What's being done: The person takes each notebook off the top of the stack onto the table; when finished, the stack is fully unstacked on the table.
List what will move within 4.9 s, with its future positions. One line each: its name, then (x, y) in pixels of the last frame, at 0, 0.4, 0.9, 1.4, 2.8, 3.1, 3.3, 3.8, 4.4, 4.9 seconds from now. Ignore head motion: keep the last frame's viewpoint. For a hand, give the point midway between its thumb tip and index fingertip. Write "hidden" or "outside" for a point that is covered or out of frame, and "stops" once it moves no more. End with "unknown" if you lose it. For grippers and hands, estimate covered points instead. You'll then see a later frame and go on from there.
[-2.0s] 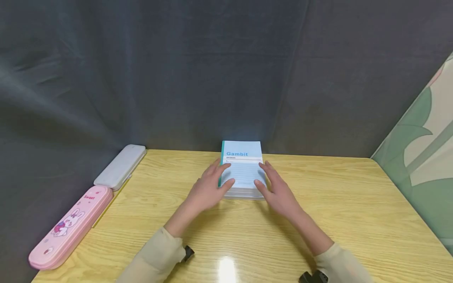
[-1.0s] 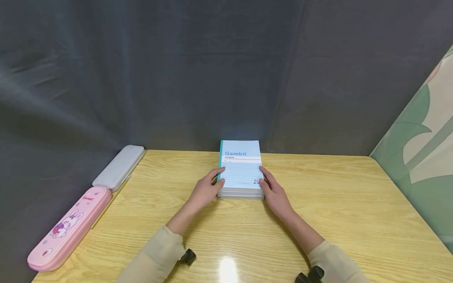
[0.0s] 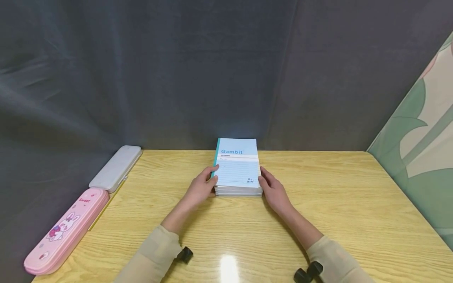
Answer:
blue Gambit notebook: (236, 162) (235, 163) (227, 165) (215, 164) (166, 174) (162, 173) (160, 174) (155, 173) stops
left hand: (223, 170) (220, 170) (210, 171) (198, 173) (149, 182) (145, 183) (142, 183) (137, 183) (137, 183) (128, 182)

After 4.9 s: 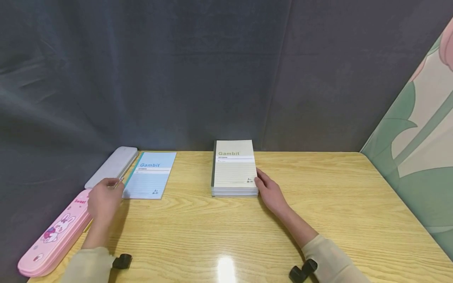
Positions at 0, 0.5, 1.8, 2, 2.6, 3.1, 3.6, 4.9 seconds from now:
beige Gambit notebook: (234, 164) (234, 164) (234, 164) (234, 164) (234, 164) (232, 164) (225, 165) (193, 169)
left hand: (125, 183) (165, 177) (218, 172) (224, 173) (223, 172) (218, 172) (210, 173) (177, 179)

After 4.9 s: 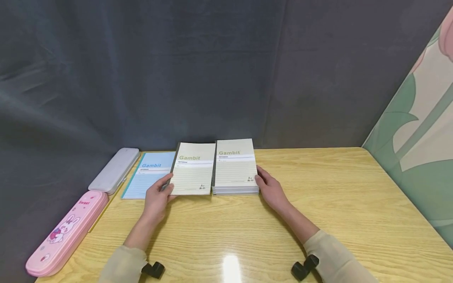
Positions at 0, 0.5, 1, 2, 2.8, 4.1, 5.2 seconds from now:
left hand: (178, 178) (178, 183) (179, 184) (180, 180) (212, 181) (213, 181) (213, 169)

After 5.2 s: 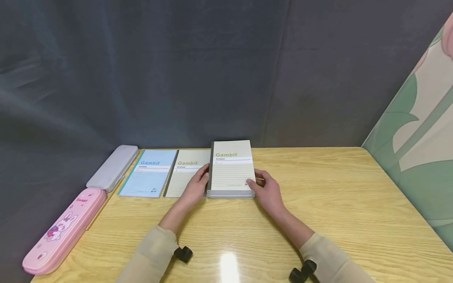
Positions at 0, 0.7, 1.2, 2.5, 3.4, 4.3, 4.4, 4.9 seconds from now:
beige Gambit notebook: (232, 165) (235, 165) (247, 164) (279, 169) (273, 171) (267, 173) stops
right hand: (255, 175) (263, 172) (275, 175) (306, 180) (300, 181) (293, 182) (286, 180) (261, 174)

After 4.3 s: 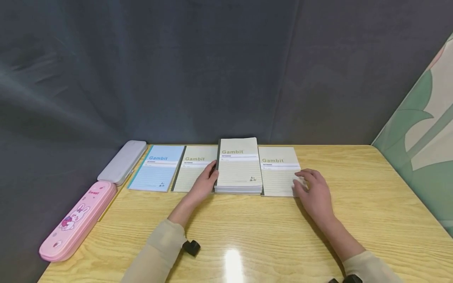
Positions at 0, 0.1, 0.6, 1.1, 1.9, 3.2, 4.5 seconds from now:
beige Gambit notebook: (239, 162) (239, 162) (239, 162) (239, 162) (241, 162) (254, 167) (292, 171)
right hand: (300, 180) (293, 178) (268, 171) (261, 174) (265, 173) (282, 177) (320, 183)

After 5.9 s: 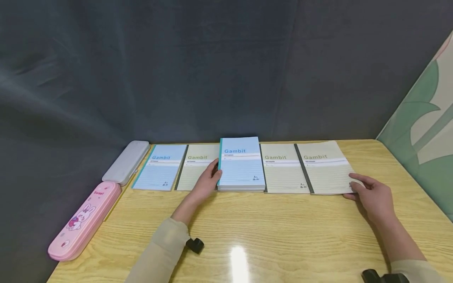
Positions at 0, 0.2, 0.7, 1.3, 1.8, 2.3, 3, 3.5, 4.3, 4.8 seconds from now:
blue Gambit notebook: (241, 161) (241, 161) (241, 161) (241, 161) (241, 161) (241, 161) (241, 162) (241, 162) (249, 164) (255, 165)
right hand: (354, 180) (355, 179) (357, 178) (358, 177) (351, 172) (276, 173) (263, 173) (264, 173) (275, 170) (283, 171)

